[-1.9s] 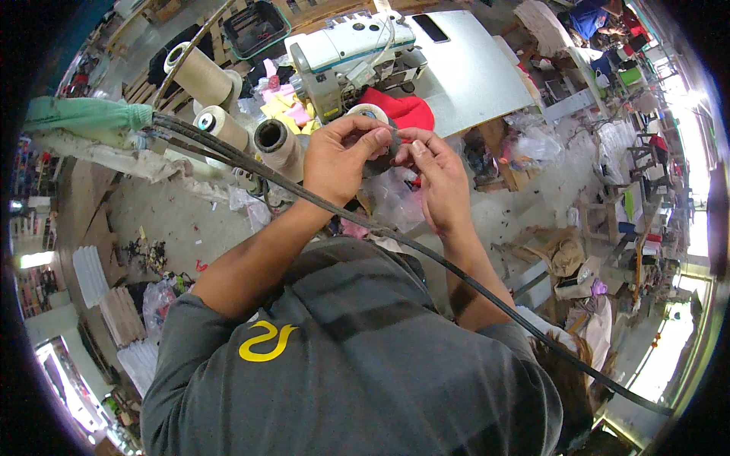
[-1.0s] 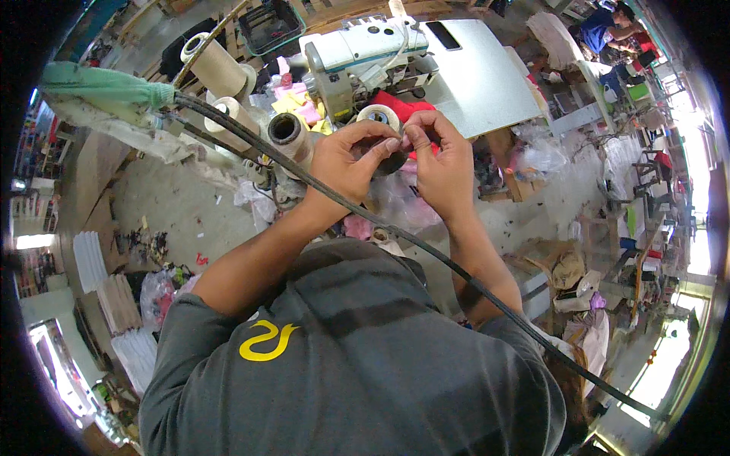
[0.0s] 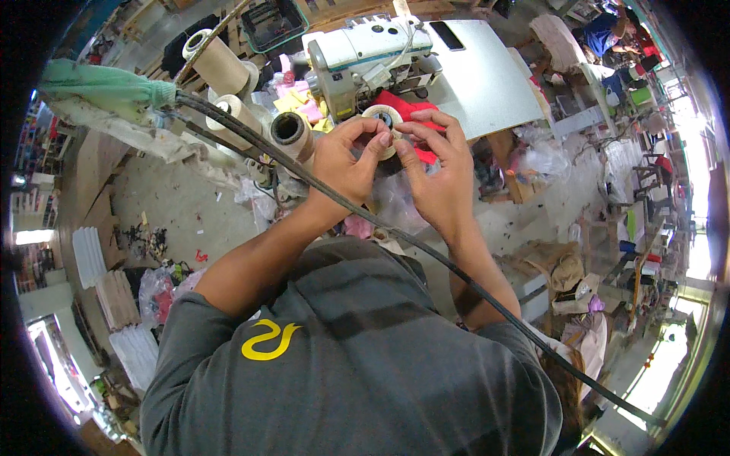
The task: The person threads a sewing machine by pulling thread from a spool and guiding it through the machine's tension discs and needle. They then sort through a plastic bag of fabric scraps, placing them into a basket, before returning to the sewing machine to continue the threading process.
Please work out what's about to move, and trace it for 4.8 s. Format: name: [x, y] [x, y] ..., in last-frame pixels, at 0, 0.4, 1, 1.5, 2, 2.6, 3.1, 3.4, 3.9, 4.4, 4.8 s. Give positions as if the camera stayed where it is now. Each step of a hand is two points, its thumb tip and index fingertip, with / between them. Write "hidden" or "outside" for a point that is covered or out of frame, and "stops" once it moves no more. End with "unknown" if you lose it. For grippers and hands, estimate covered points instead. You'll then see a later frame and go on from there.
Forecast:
thin white sewing thread: [392, 136] [396, 136] [390, 141] [380, 134] [379, 129] [383, 135] [383, 135] [386, 126] [386, 128] [402, 117] hidden
left hand: [386, 136]/[383, 136] [387, 138]/[383, 135] [382, 145]/[380, 137] [369, 132]/[371, 131] [363, 109]/[367, 112] [376, 123]/[367, 90] [378, 127]/[361, 116] [381, 114]/[363, 106] [387, 117]/[373, 109] [392, 123]/[385, 105] [319, 245]/[330, 227]
right hand: [403, 142]/[405, 131] [403, 142]/[406, 137] [398, 144]/[400, 138] [390, 138]/[389, 139] [389, 149]/[389, 147] [391, 149]/[389, 148] [390, 151]/[391, 150] [389, 145]/[387, 142] [387, 143]/[394, 139] [407, 136]/[405, 128] [415, 161]/[427, 133]

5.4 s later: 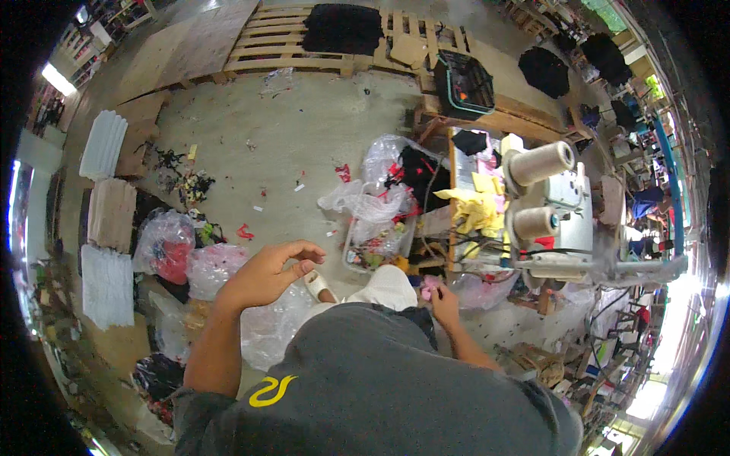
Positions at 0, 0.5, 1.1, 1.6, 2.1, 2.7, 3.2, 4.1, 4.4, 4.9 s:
black plastic basket with green handles: [464, 84] [464, 84] [464, 84] [464, 84] [464, 84] [464, 84] [463, 81] [406, 74] [373, 144] [294, 236]
left hand: [313, 266]/[319, 256] [222, 160]/[227, 157] [235, 99]/[235, 105] outside [434, 31]/[432, 34] [453, 57]/[453, 61] [441, 61]/[448, 64] [395, 56]/[403, 54] [355, 105]/[363, 113] [278, 204]/[285, 212]
right hand: [431, 289]/[431, 293] [382, 258]/[381, 257] [398, 83]/[398, 90] [405, 100]/[402, 108] [421, 79]/[413, 81] [306, 42]/[303, 45] [312, 73]/[310, 77] [240, 110]/[241, 115] [203, 173]/[204, 176] [269, 325]/[270, 331]

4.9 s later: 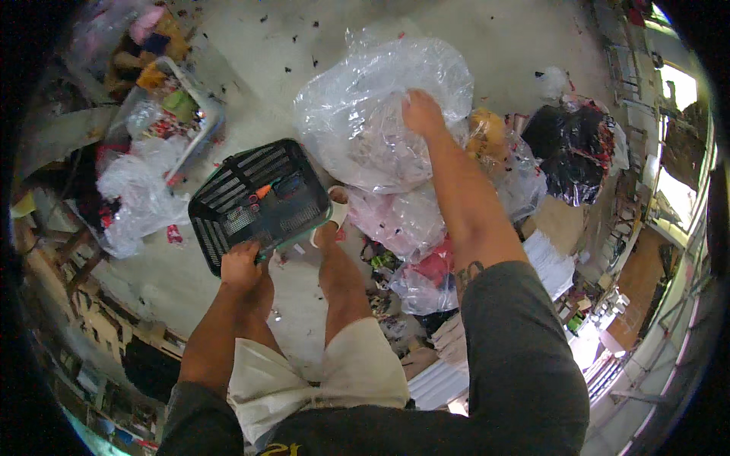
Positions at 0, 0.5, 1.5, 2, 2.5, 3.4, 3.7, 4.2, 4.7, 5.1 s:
black plastic basket with green handles: [260, 205] [282, 174] [275, 188] stops
large clear plastic bag of beige fabric: [382, 112] [398, 138] [390, 138] [366, 147] stops
bunch of beige fabric pieces: hidden [411, 137] [411, 137] [402, 145] [411, 136] [394, 207] [283, 200] [275, 192] stops
bunch of beige fabric pieces: hidden hidden hidden hidden hidden hidden hidden [380, 137] [383, 153] [359, 161]
left hand: [261, 263]/[257, 245] [277, 235]/[276, 217] [399, 149]/[392, 141] [409, 130]/[380, 126] [420, 137]/[405, 132] [346, 255]/[345, 191] [273, 226]/[267, 191] [295, 211]/[294, 198] [370, 158]/[357, 156] [353, 159]/[332, 151]
right hand: [403, 104]/[408, 94] [418, 202]/[424, 201] [448, 123]/[443, 121] [421, 127]/[430, 123] [426, 113]/[425, 112] [372, 215]/[369, 206] [303, 205]/[302, 200] [392, 162]/[393, 151] [408, 147]/[409, 154] [374, 150]/[371, 156]

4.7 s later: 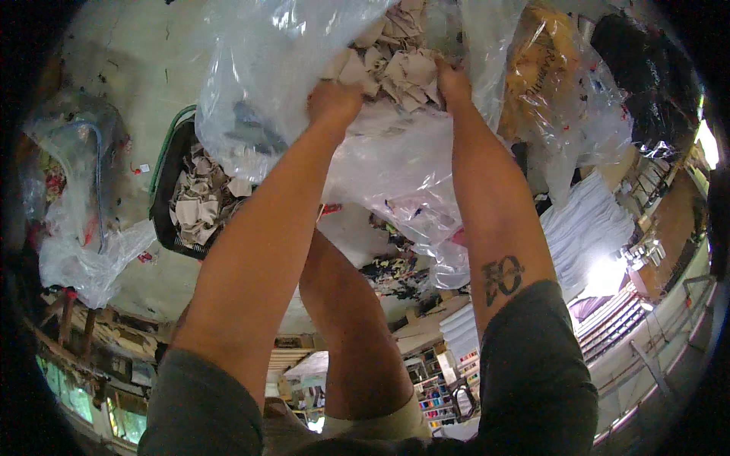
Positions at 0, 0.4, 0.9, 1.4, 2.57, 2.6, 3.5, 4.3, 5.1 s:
black plastic basket with green handles: [196, 188] [196, 188] [196, 188] [196, 188] [196, 188] [196, 188] [196, 188] [237, 190] [232, 206]
bunch of beige fabric pieces: [394, 71] [354, 89] [419, 106] [622, 117] [195, 228] [195, 228] [195, 228] [195, 228] [202, 232]
handful of beige fabric pieces: hidden hidden hidden hidden hidden hidden hidden [360, 80] [425, 39]
left hand: [369, 86]/[348, 83] [339, 91]/[304, 84] [414, 96]/[375, 70] [647, 234]/[564, 62] [211, 253]/[210, 245] [220, 259]/[217, 250] [270, 247]/[259, 241] [218, 241]/[209, 235] [219, 259]/[216, 249]
right hand: [436, 58]/[438, 67] [376, 69]/[374, 77] [448, 85]/[420, 75] [620, 167]/[591, 127] [321, 198]/[336, 176] [329, 195]/[341, 174] [272, 242]/[268, 224] [385, 32]/outside [445, 60]/[450, 27]

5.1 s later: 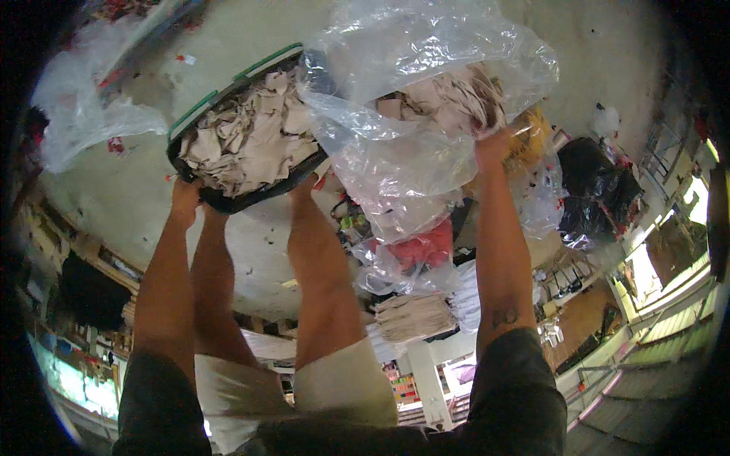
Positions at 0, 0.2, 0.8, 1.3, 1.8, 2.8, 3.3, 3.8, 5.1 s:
black plastic basket with green handles: [249, 135] [234, 137] [164, 321] [108, 407] hidden [39, 176] [52, 196] hidden hidden
bunch of beige fabric pieces: [249, 137] [224, 146] hidden hidden hidden hidden hidden hidden hidden
handful of beige fabric pieces: [465, 100] [488, 130] [143, 336] hidden hidden hidden hidden hidden hidden
left hand: [199, 180]/[197, 169] [188, 197]/[184, 184] [164, 345]/[157, 320] [135, 418]/[125, 400] [72, 382]/[58, 363] unknown
right hand: [469, 118]/[482, 102] [485, 161]/[500, 141] [213, 399]/[143, 375] [128, 451]/[94, 427] unknown

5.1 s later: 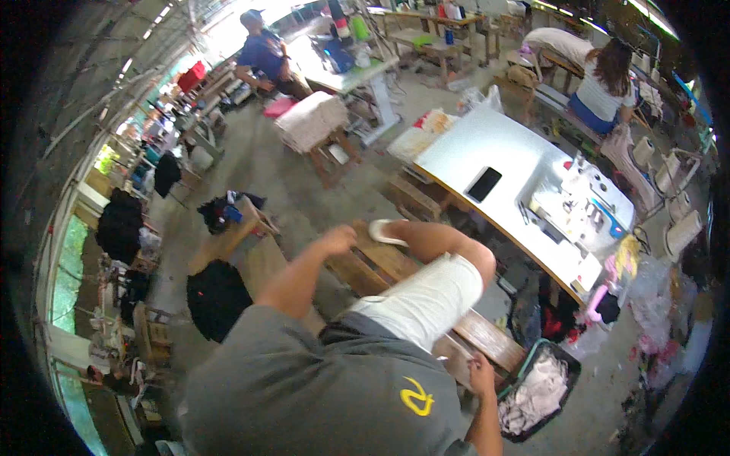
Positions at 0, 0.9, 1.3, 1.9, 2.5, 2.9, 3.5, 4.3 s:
left hand: [362, 239]/[364, 235] [470, 160]/[471, 159] [471, 164]/[473, 161] [482, 156]/[486, 155] [533, 169]/[534, 168] [540, 168]/[538, 169] [582, 145]/[584, 143] [574, 135]/[574, 136]
right hand: [474, 363]/[476, 355] [515, 280]/[517, 278] [558, 232]/[555, 236] [493, 343]/[504, 346] [553, 221]/[561, 209] [559, 218]/[562, 203] [550, 228]/[553, 220] [512, 233]/[511, 220]

